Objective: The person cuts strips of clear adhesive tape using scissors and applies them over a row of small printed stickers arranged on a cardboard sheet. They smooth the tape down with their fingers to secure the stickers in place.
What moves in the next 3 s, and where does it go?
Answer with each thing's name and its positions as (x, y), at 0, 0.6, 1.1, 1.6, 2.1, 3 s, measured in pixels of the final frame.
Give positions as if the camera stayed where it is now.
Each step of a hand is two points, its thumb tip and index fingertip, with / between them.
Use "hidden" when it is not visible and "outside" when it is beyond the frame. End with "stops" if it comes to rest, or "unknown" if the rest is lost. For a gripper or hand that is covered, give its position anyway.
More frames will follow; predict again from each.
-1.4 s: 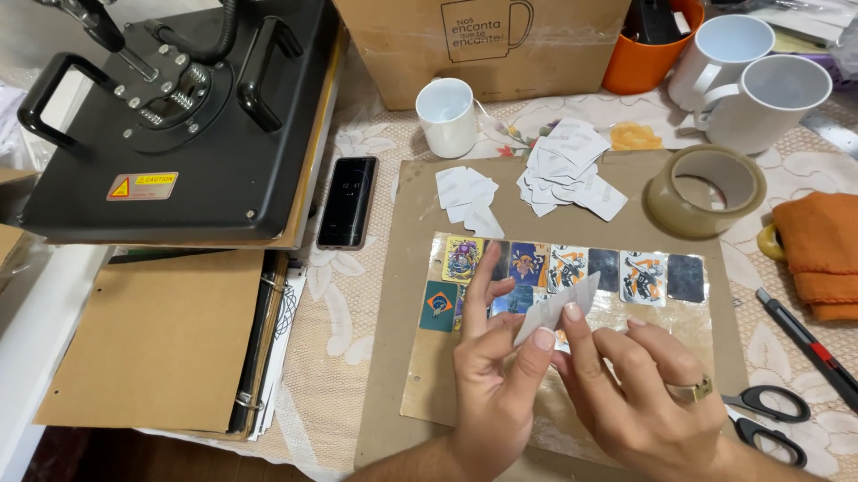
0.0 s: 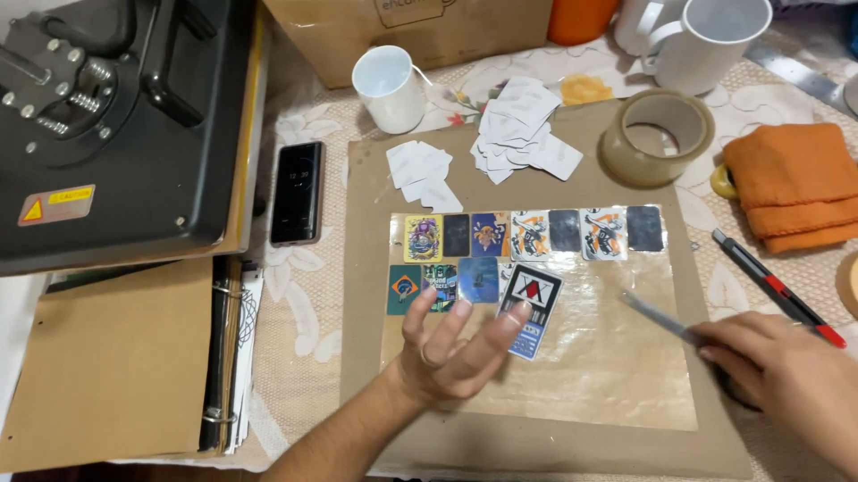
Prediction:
blue, black and white sticker with red emblem: (528, 311) (591, 270) (563, 291) (561, 289) stops
black-handled scissors: (700, 343) (779, 342) stops
left hand: (501, 321)/(525, 310) (497, 264)/(527, 254) (553, 304)/(543, 247) (551, 305)/(537, 248) (551, 304)/(539, 249) (551, 301)/(544, 256)
right hand: (707, 352)/(694, 331) (612, 256)/(606, 254) (576, 274)/(597, 252) (574, 274)/(599, 250) (572, 271)/(599, 247) (558, 271)/(588, 262)

